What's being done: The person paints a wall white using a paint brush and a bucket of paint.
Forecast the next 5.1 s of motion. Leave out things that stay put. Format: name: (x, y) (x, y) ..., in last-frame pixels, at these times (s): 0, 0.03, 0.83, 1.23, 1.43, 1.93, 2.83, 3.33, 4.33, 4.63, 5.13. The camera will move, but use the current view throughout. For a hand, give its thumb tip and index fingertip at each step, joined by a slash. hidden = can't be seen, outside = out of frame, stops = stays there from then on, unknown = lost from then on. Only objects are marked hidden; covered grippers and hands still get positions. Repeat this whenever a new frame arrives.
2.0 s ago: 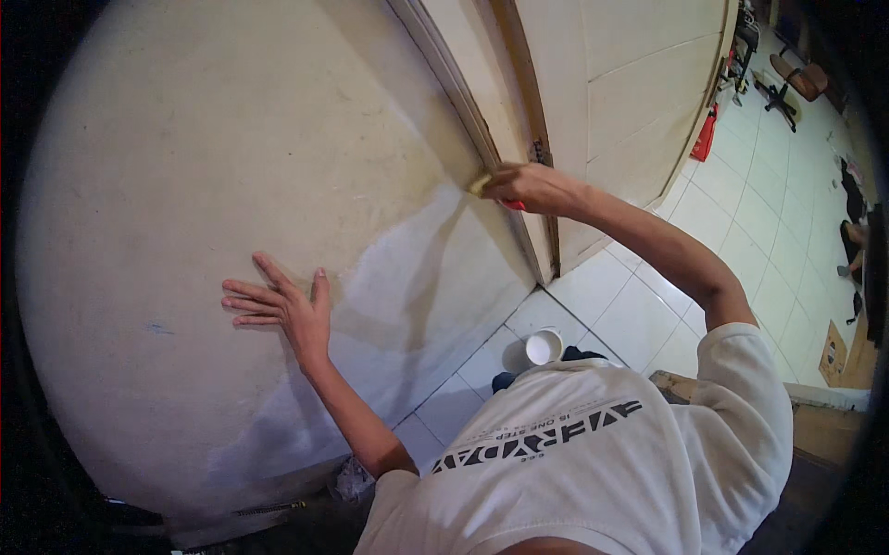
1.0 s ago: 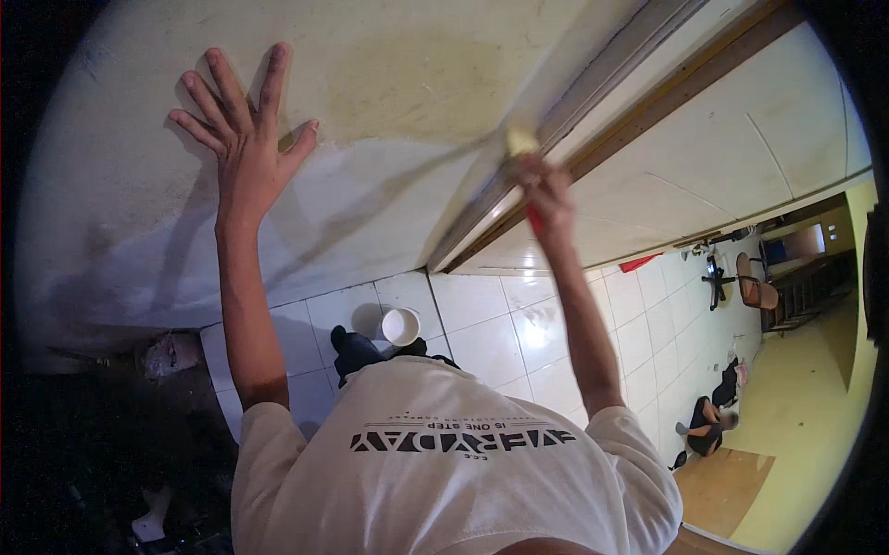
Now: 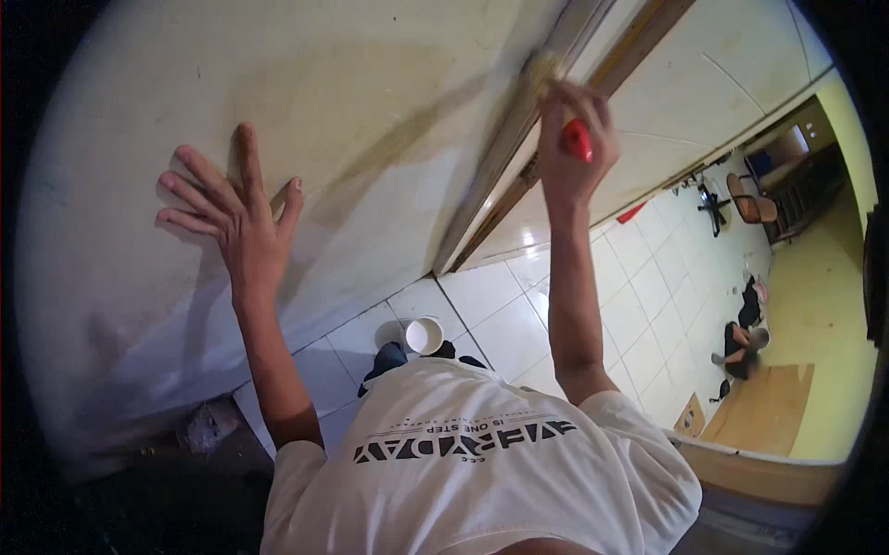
yellow paint brush with red handle tip: (560, 103) (575, 92) (533, 154) (543, 129) (510, 183) (509, 177) (554, 103) (492, 272) (423, 338) (425, 341) (424, 356)
left hand: (299, 177)/(254, 125) (300, 177)/(255, 126) (313, 201)/(292, 139) (295, 213)/(290, 158) (295, 213)/(293, 159) (292, 213)/(290, 161) (310, 216)/(292, 160) (318, 210)/(285, 172) (378, 370)/(377, 368) (389, 361)/(390, 361) (367, 380)/(369, 382)
right hand: (552, 107)/(557, 93) (568, 85)/(575, 70) (530, 155)/(538, 132) (540, 140)/(540, 113) (515, 189)/(505, 170) (513, 192)/(502, 179) (545, 125)/(539, 102) (487, 277)/(492, 267) (421, 338)/(425, 337) (423, 341)/(427, 340) (424, 359)/(424, 358)

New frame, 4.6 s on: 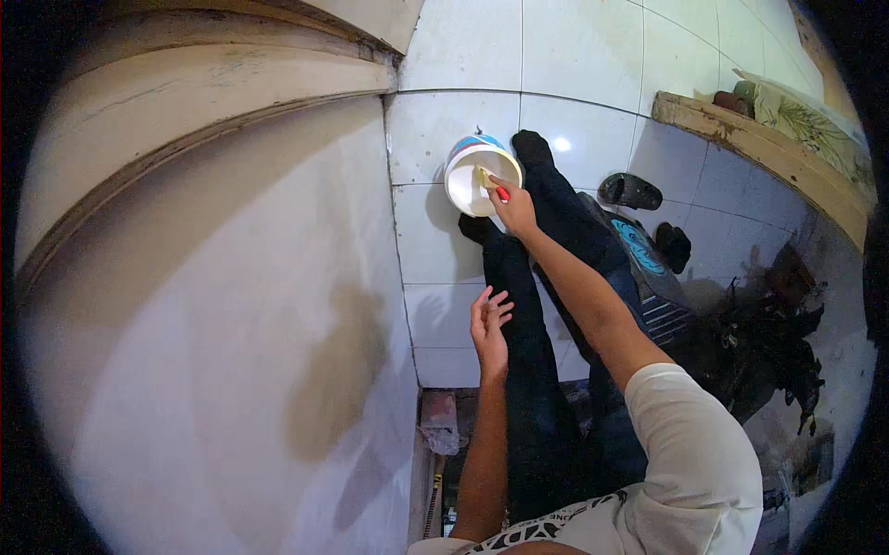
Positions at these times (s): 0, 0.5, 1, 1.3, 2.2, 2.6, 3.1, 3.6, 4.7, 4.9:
yellow paint brush with red handle tip: (493, 183) (516, 206) (511, 212) (504, 207) (495, 213) (475, 207) (501, 213) (516, 526) hidden hidden
left hand: (490, 302)/(490, 288) (494, 325)/(497, 315) (495, 296)/(501, 284) (493, 300)/(498, 289) (489, 298)/(493, 288) (473, 306)/(475, 295) (485, 315)/(488, 305) (436, 440)/(433, 415) unknown
right hand: (491, 189)/(493, 177) (521, 212)/(518, 205) (520, 226)/(530, 227) (511, 223)/(521, 224) (501, 226)/(510, 232) (483, 228)/(488, 232) (515, 233)/(512, 234) (593, 528)/(543, 506) unknown

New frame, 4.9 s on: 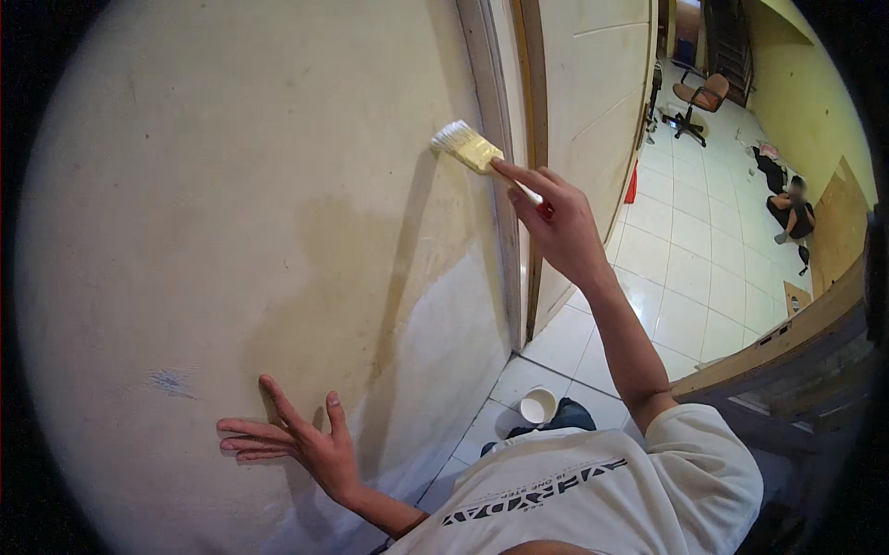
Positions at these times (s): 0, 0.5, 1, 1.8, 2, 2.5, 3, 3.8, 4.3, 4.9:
yellow paint brush with red handle tip: (496, 165) (492, 170) (501, 226) (505, 237) (509, 260) (511, 245) (511, 263) (510, 105) (477, 126) (501, 283)
right hand: (518, 198)/(502, 165) (512, 197)/(495, 169) (522, 239)/(506, 223) (516, 254)/(510, 234) (524, 274)/(514, 261) (525, 251)/(513, 240) (516, 265)/(518, 258) (517, 150)/(513, 131) (501, 158)/(487, 135) (513, 286)/(511, 284)

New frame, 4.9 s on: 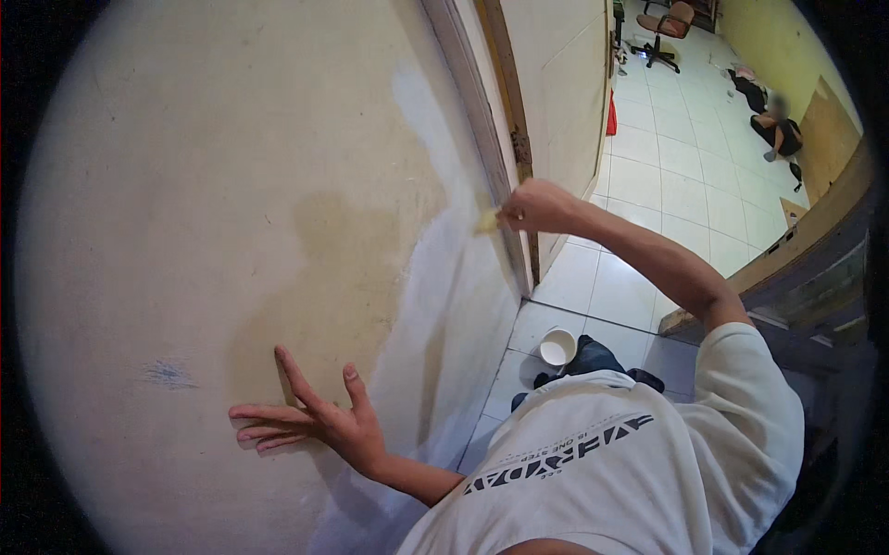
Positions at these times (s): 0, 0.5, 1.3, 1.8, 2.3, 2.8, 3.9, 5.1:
yellow paint brush with red handle tip: (497, 218) (473, 170) (471, 104) (485, 176) (479, 118) (460, 60) (578, 299) (587, 331)
right hand: (511, 218)/(507, 217) (493, 181)/(475, 168) (484, 108)/(488, 105) (500, 183)/(491, 174) (494, 134)/(492, 116) (470, 66)/(473, 59) (587, 307)/(583, 299) (588, 330)/(589, 330)

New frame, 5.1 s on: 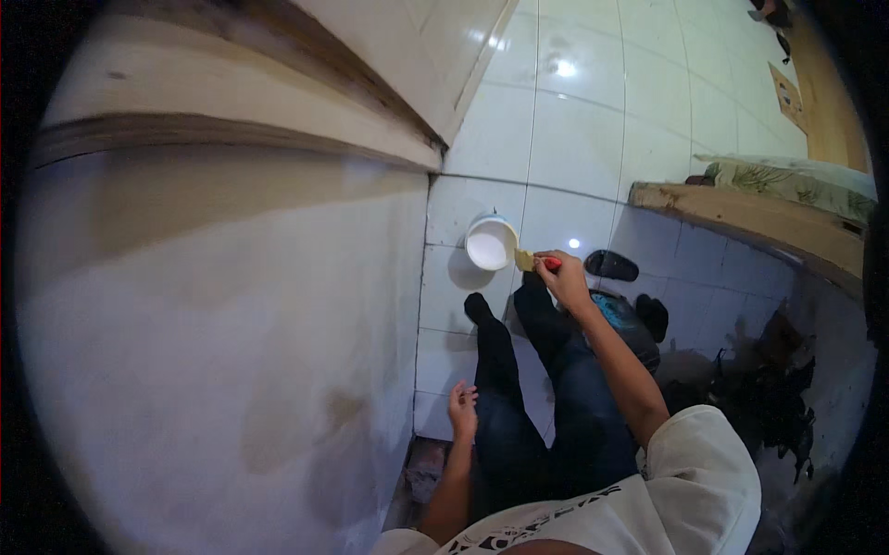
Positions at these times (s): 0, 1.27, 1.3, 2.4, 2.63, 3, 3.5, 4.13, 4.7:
yellow paint brush with red handle tip: (536, 261) (524, 252) (521, 253) (508, 266) (512, 264) (510, 264) (533, 261) hidden hidden
left hand: (469, 391)/(465, 381) (506, 386)/(501, 381) (506, 385)/(500, 381) (491, 366)/(483, 355) (487, 354)/(479, 339) (483, 351)/(477, 337) (482, 370)/(472, 357) outside outside
right hand: (538, 261)/(540, 256) (527, 255)/(525, 252) (525, 257)/(524, 253) (511, 268)/(510, 263) (513, 269)/(512, 263) (514, 266)/(514, 260) (542, 258)/(534, 260) unknown

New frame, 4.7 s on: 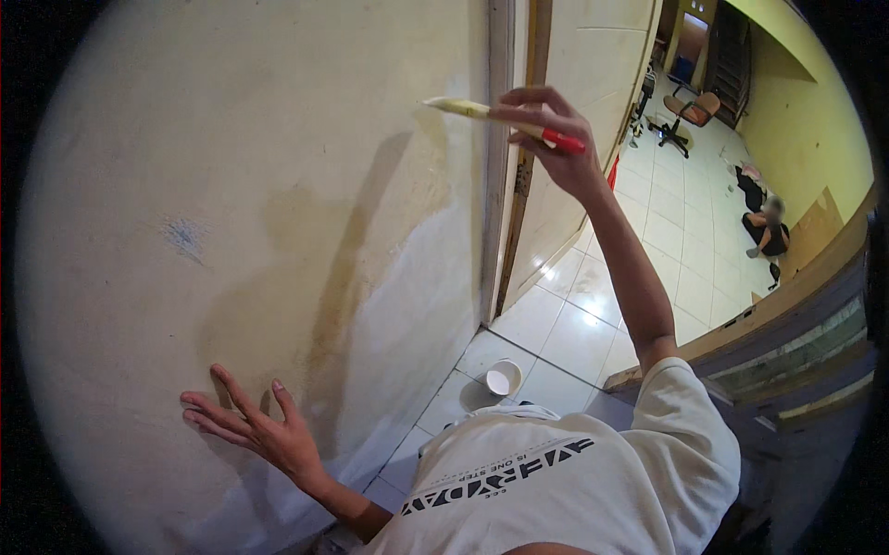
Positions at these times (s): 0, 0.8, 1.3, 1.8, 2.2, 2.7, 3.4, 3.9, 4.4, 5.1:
yellow paint brush with red handle tip: (504, 118) (493, 88) (500, 107) (489, 120) (482, 210) (489, 227) (489, 108) (480, 152) (475, 175) (469, 169)
left hand: (267, 382)/(215, 367) (276, 378)/(212, 367) (297, 380)/(232, 367) (316, 376)/(251, 362) (317, 377)/(250, 362) (320, 368)/(252, 357) (320, 372)/(247, 367) (321, 368)/(243, 365) (314, 365)/(238, 363) unknown
right hand: (510, 132)/(500, 104) (501, 107)/(494, 85) (509, 125)/(499, 109) (503, 138)/(493, 128) (492, 215)/(479, 212) (499, 229)/(481, 226) (501, 119)/(484, 110) (490, 167)/(477, 154) (484, 186)/(469, 178) (477, 178)/(461, 171)

